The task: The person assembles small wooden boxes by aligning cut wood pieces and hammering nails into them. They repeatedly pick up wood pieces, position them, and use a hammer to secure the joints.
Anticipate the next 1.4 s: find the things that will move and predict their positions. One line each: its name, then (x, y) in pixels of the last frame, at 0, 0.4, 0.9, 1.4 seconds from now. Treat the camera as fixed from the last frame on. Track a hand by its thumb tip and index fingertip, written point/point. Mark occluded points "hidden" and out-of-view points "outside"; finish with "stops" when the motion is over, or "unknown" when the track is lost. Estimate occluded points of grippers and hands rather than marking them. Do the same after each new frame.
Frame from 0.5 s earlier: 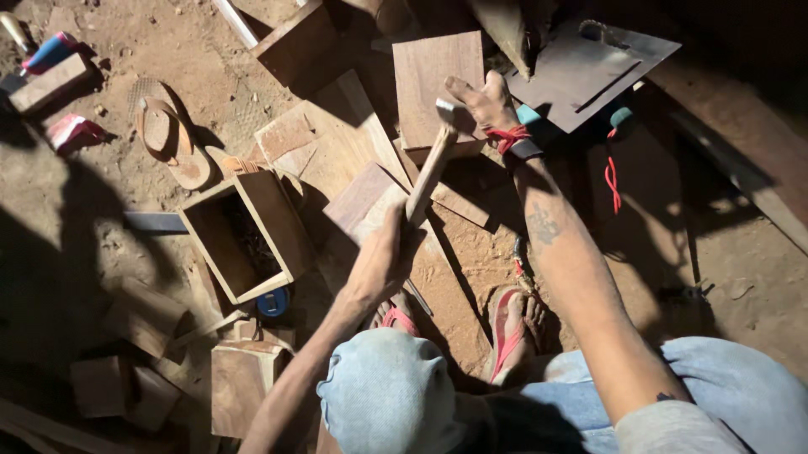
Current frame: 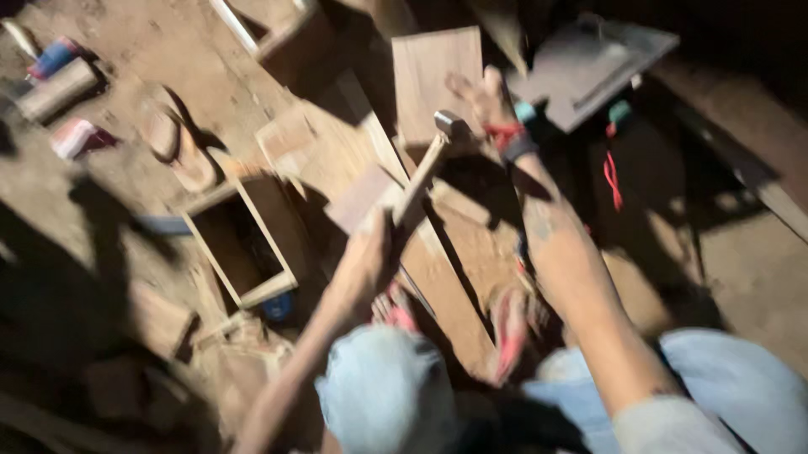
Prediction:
hammer with wooden handle: (419, 180) (413, 248) (428, 265) (428, 265)
left hand: (393, 224)/(391, 216) (415, 275)/(407, 278) (403, 165)/(383, 143) (420, 125)/(422, 122)
right hand: (443, 86)/(469, 89) (449, 87)/(478, 86) (444, 74)/(470, 70) (494, 98)/(497, 77)

